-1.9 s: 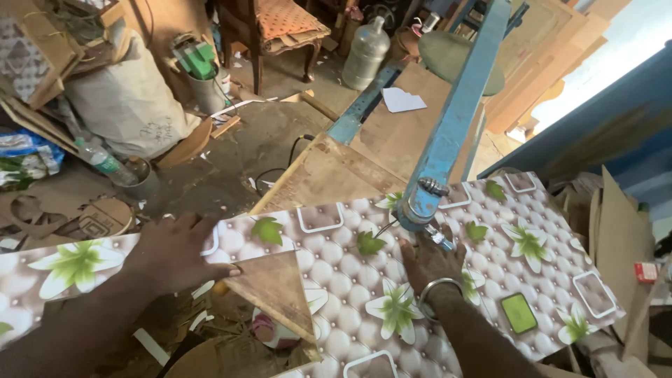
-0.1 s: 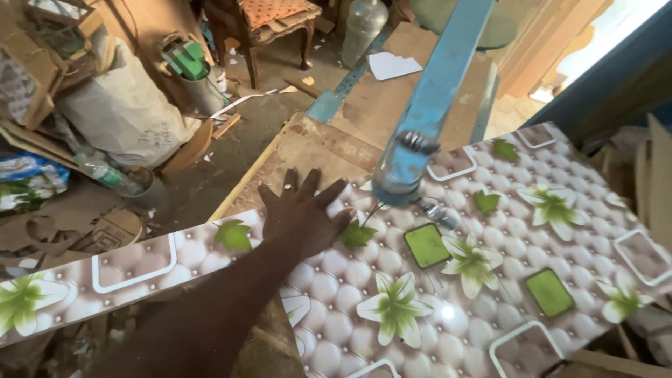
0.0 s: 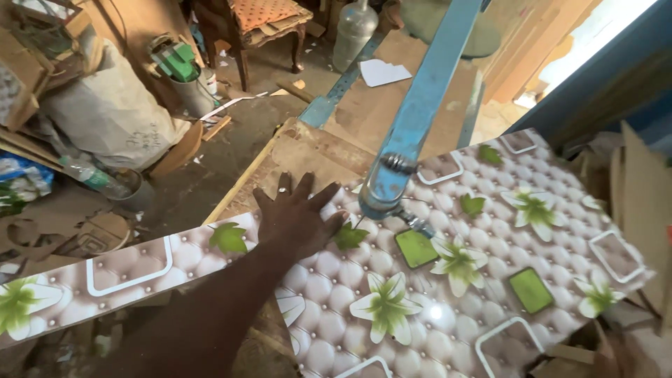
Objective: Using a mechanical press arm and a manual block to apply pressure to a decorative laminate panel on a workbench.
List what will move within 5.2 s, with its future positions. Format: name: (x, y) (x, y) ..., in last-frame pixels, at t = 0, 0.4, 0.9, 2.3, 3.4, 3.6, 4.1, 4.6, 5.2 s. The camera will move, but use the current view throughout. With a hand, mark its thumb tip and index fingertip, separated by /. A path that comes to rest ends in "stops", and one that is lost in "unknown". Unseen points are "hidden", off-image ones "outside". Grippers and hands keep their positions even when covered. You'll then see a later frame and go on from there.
floral patterned laminate panel: (315, 305) (329, 309) (331, 298) (332, 289) (330, 290) (329, 289) (327, 287) (326, 295) (323, 291)
left hand: (345, 217)/(334, 184) (350, 224)/(340, 192) (237, 269)/(231, 216) (233, 278)/(226, 224) (231, 282)/(223, 226) (230, 282)/(223, 226) (227, 279)/(222, 223) stops
right hand: (595, 316)/(585, 305) (399, 248)/(406, 216) (398, 239)/(406, 211) (393, 232)/(407, 202) (392, 228)/(404, 200) (390, 229)/(403, 199) (387, 229)/(401, 198) stops

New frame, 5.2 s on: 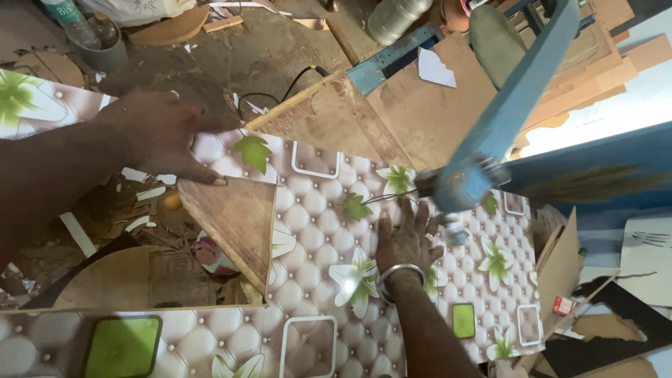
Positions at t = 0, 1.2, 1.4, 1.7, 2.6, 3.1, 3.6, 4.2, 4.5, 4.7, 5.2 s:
left hand: (214, 186)/(232, 124) (217, 183)/(236, 119) (220, 182)/(239, 118) (218, 181)/(237, 118) (217, 177)/(242, 114) (218, 173)/(247, 112) (227, 169)/(254, 108) (228, 171)/(255, 110) (228, 175)/(255, 115) (225, 176)/(250, 116) (223, 179)/(250, 122)
right hand: (381, 217)/(407, 197) (380, 216)/(406, 198) (381, 216)/(408, 201) (381, 217)/(407, 198) (382, 216)/(406, 200) (384, 217)/(409, 204) (385, 218)/(409, 206) (387, 221)/(411, 212) (386, 225)/(411, 212) (386, 227)/(413, 218) (389, 231)/(408, 233)

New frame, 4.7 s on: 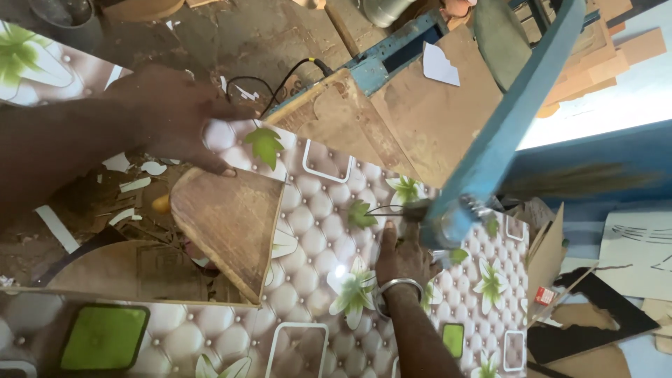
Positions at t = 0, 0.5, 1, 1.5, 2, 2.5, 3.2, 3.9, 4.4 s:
floral patterned laminate panel: (303, 246) (304, 252) (305, 262) (302, 264) (305, 269) (302, 274) (309, 265) (305, 259) (303, 259)
left hand: (222, 178)/(248, 112) (220, 181)/(248, 118) (219, 195)/(234, 129) (217, 197)/(236, 128) (215, 214)/(226, 144) (213, 216)/(222, 143) (226, 207)/(242, 129) (229, 194)/(247, 126) (229, 189)/(250, 123)
right hand: (388, 227)/(415, 216) (390, 230)/(408, 231) (390, 231)/(414, 229) (392, 233)/(416, 234) (390, 233)/(416, 211) (388, 235)/(415, 208) (396, 230)/(423, 207) (392, 234)/(419, 235) (393, 241)/(414, 249)

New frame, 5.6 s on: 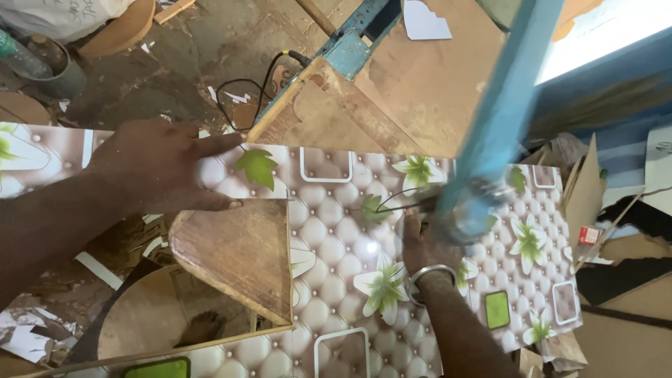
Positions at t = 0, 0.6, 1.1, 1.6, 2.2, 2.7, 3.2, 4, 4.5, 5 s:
floral patterned laminate panel: (323, 259) (324, 257) (324, 255) (325, 255) (324, 253) (325, 252) (327, 251) (326, 250) (329, 251) (330, 243)
left hand: (230, 209)/(236, 137) (232, 206)/(240, 132) (232, 206)/(242, 131) (232, 205)/(243, 133) (235, 203)/(243, 132) (237, 203)/(245, 133) (237, 201)/(246, 131) (240, 199)/(245, 131) (243, 197)/(245, 134) (244, 190)/(252, 124)
right hand: (408, 212)/(428, 221) (409, 212)/(433, 215) (410, 211)/(432, 218) (411, 211)/(434, 216) (409, 213)/(437, 214) (410, 213)/(434, 214) (411, 212)/(435, 212) (410, 211)/(443, 217) (413, 210)/(446, 211) (416, 207)/(434, 212)

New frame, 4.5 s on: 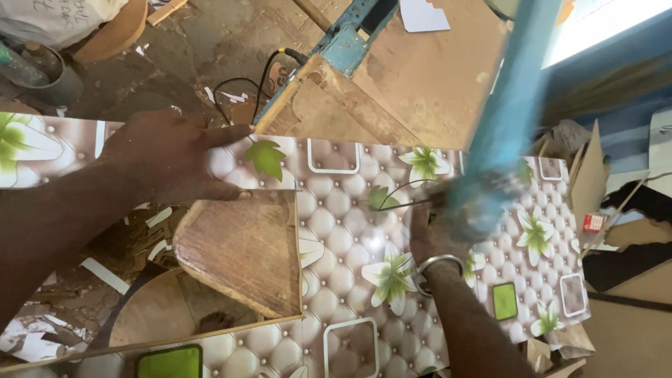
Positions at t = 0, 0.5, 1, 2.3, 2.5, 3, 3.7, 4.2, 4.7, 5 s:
floral patterned laminate panel: (332, 250) (333, 243) (332, 239) (332, 232) stops
left hand: (242, 201)/(241, 137) (242, 194)/(247, 127) (245, 192)/(246, 120) (251, 181)/(256, 113) (251, 181)/(255, 112) (253, 179)/(259, 110) (258, 179)/(261, 113) (257, 178)/(267, 113) (260, 178)/(270, 111) (261, 177)/(272, 111)
right hand: (417, 204)/(451, 204) (419, 202)/(438, 206) (418, 200)/(438, 196) (417, 198)/(423, 220) (419, 199)/(429, 196) (414, 205)/(430, 190) (416, 205)/(427, 193) (419, 205)/(428, 213) (422, 202)/(440, 207) (423, 203)/(435, 224)

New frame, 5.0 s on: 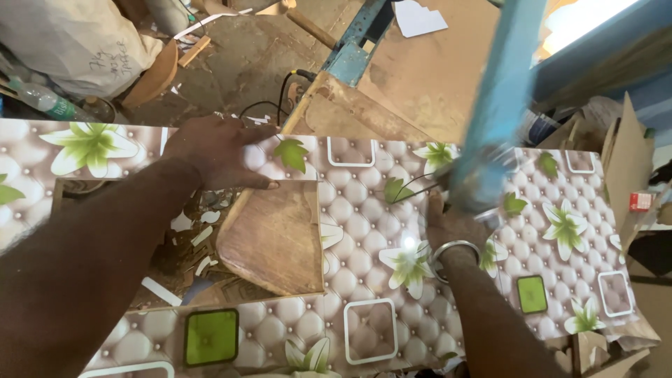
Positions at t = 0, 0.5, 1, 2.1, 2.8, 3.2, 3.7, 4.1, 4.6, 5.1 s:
right hand: (434, 195)/(452, 214) (434, 197)/(450, 213) (436, 196)/(453, 202) (435, 200)/(456, 202) (437, 201)/(467, 197) (437, 213)/(452, 207) (436, 206)/(450, 197) (432, 213)/(450, 201) (434, 207)/(452, 197) (440, 203)/(459, 211)

